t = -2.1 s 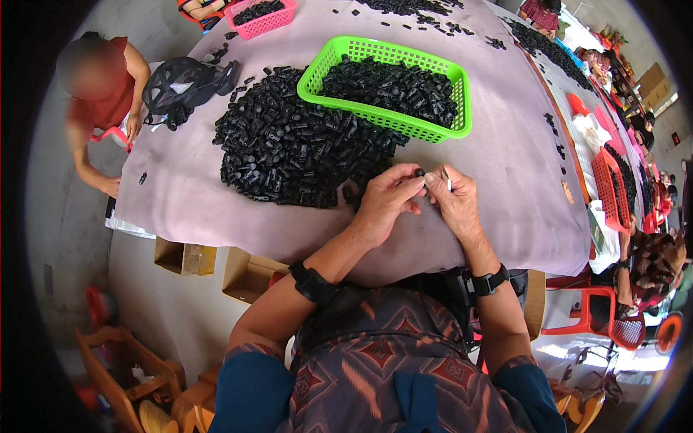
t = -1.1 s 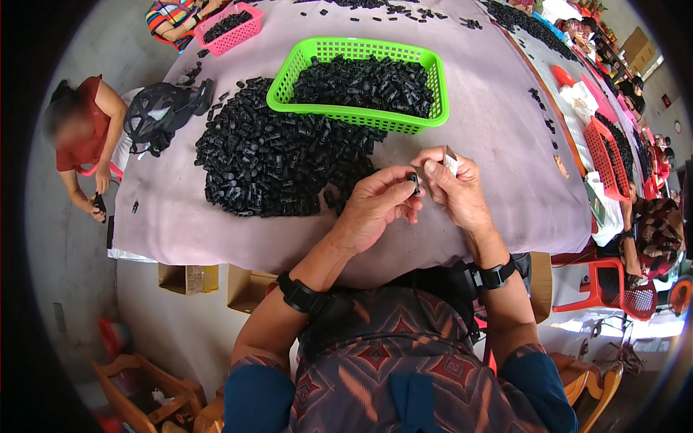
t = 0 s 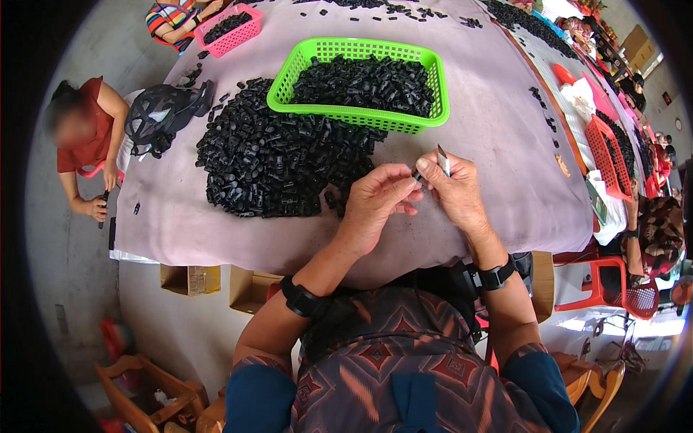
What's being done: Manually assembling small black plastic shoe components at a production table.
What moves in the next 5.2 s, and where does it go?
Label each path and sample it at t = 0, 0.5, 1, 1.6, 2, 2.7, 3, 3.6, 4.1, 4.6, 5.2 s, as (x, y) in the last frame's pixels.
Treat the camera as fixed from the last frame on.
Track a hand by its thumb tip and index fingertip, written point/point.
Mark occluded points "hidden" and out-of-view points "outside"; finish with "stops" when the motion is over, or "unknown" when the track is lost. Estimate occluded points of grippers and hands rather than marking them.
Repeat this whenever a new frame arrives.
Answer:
small trimming knife with white and blue handle: (443, 161) (436, 171) (439, 165) (447, 162) (459, 142) (434, 138) (401, 168) (388, 169) (431, 148) (423, 161) (421, 168)
small black plastic shoe component: (417, 175) (412, 169) (411, 175) (416, 170) (428, 149) hidden hidden hidden hidden hidden hidden
small black plastic shoe component: hidden hidden hidden hidden hidden hidden hidden hidden (404, 155) (395, 164) (398, 173)
left hand: (407, 180)/(412, 173) (397, 173)/(407, 171) (399, 175)/(408, 175) (401, 178)/(409, 181) (411, 187)/(415, 186) (423, 200)/(426, 198) (436, 237)/(437, 233) (433, 237)/(436, 234) (423, 205)/(426, 203) (391, 170)/(395, 162) (388, 169)/(394, 166)
right hand: (421, 160)/(418, 172) (413, 171)/(414, 170) (418, 166)/(415, 170) (422, 166)/(422, 166) (436, 147)/(432, 149) (412, 141)/(413, 144) (388, 179)/(390, 167) (389, 181)/(392, 172) (411, 162)/(419, 164) (401, 171)/(408, 173) (401, 178)/(407, 176)

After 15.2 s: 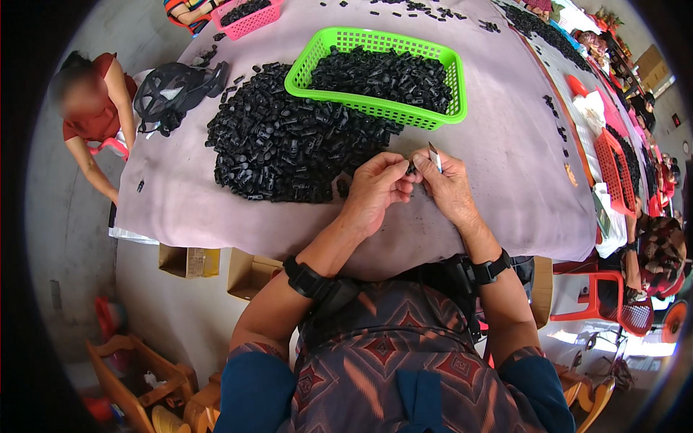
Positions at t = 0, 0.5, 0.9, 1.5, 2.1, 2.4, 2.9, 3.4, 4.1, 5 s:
small trimming knife with white and blue handle: (434, 158) (437, 157) (433, 164) (440, 157) (439, 161) (439, 157) (441, 157) (457, 149) (471, 144) (463, 170)
small black plastic shoe component: (410, 168) (416, 168) (413, 163) (412, 165) (413, 162) (412, 161) (412, 162) (425, 159) hidden hidden
left hand: (404, 163)/(408, 164) (408, 166)/(413, 165) (402, 159)/(410, 163) (405, 161)/(410, 163) (402, 161)/(409, 160) (404, 163)/(408, 162) (409, 167)/(411, 162) (421, 180)/(419, 174) (410, 179)/(406, 168) (425, 188)/(424, 176)
right hand: (419, 157)/(413, 167) (420, 158)/(415, 166) (408, 169)/(413, 162) (419, 160)/(414, 161) (415, 164)/(412, 157) (416, 163)/(412, 158) (419, 160)/(415, 158) (433, 148)/(430, 151) (451, 144)/(448, 149) (443, 168)/(442, 168)

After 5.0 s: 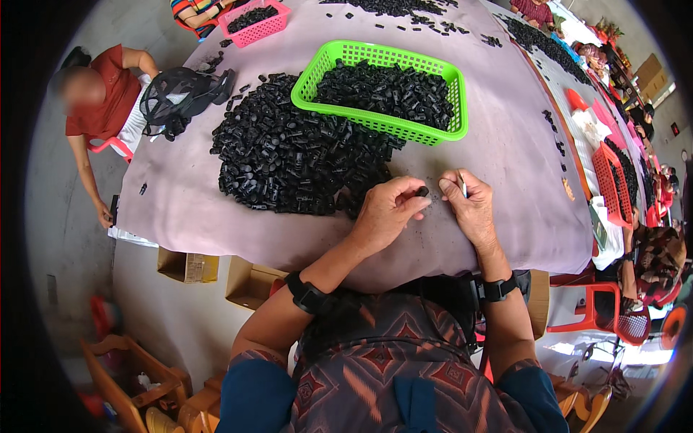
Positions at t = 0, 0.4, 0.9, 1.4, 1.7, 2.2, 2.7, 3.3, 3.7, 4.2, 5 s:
small trimming knife with white and blue handle: (462, 185) (458, 190) (454, 193) (462, 188) (457, 192) (458, 193) (447, 192) (437, 198) (438, 197) (438, 193) (454, 189)
left hand: (425, 203)/(424, 191) (428, 201)/(432, 195) (421, 192)/(430, 188) (422, 191)/(431, 191) (421, 189)/(432, 192) (423, 190)/(432, 192) (417, 185)/(428, 183) (415, 184)/(426, 185) (414, 182)/(426, 187) (413, 179)/(421, 187) (426, 192)/(436, 196)
right hand: (443, 183)/(442, 183) (438, 190)/(432, 187) (426, 198)/(431, 186) (439, 189)/(436, 188) (434, 195)/(434, 190) (436, 192)/(435, 188) (442, 195)/(438, 190) (428, 205)/(431, 198) (425, 202)/(430, 197) (425, 197)/(431, 194) (438, 196)/(442, 188)

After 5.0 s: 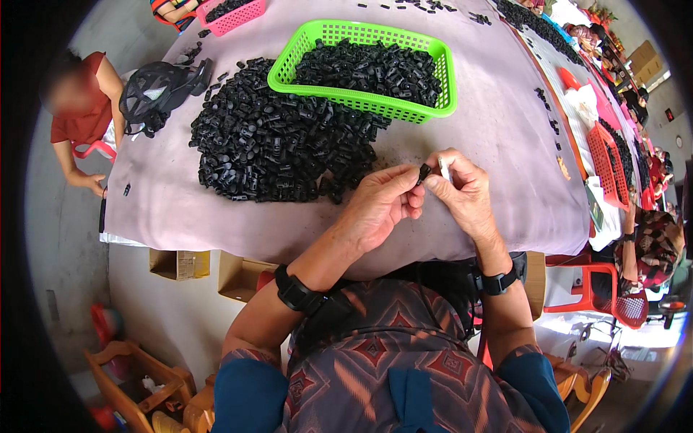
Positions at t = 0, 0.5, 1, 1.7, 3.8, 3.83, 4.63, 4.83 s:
small trimming knife with white and blue handle: (444, 169) (449, 172) (435, 173) (431, 179) (451, 174) (450, 175) (431, 179) (432, 178)
left hand: (413, 173)/(425, 176) (413, 174)/(423, 180) (406, 164)/(418, 167) (403, 163)/(412, 170) (411, 174)/(421, 183) (411, 174)/(421, 184) (403, 163)/(411, 175) (403, 162)/(410, 177)
right hand: (426, 177)/(431, 168) (427, 172)/(426, 172) (429, 180)/(433, 175) (417, 186)/(425, 182) (425, 177)/(425, 170) (424, 177)/(424, 170) (421, 186)/(425, 179) (421, 185)/(425, 179)

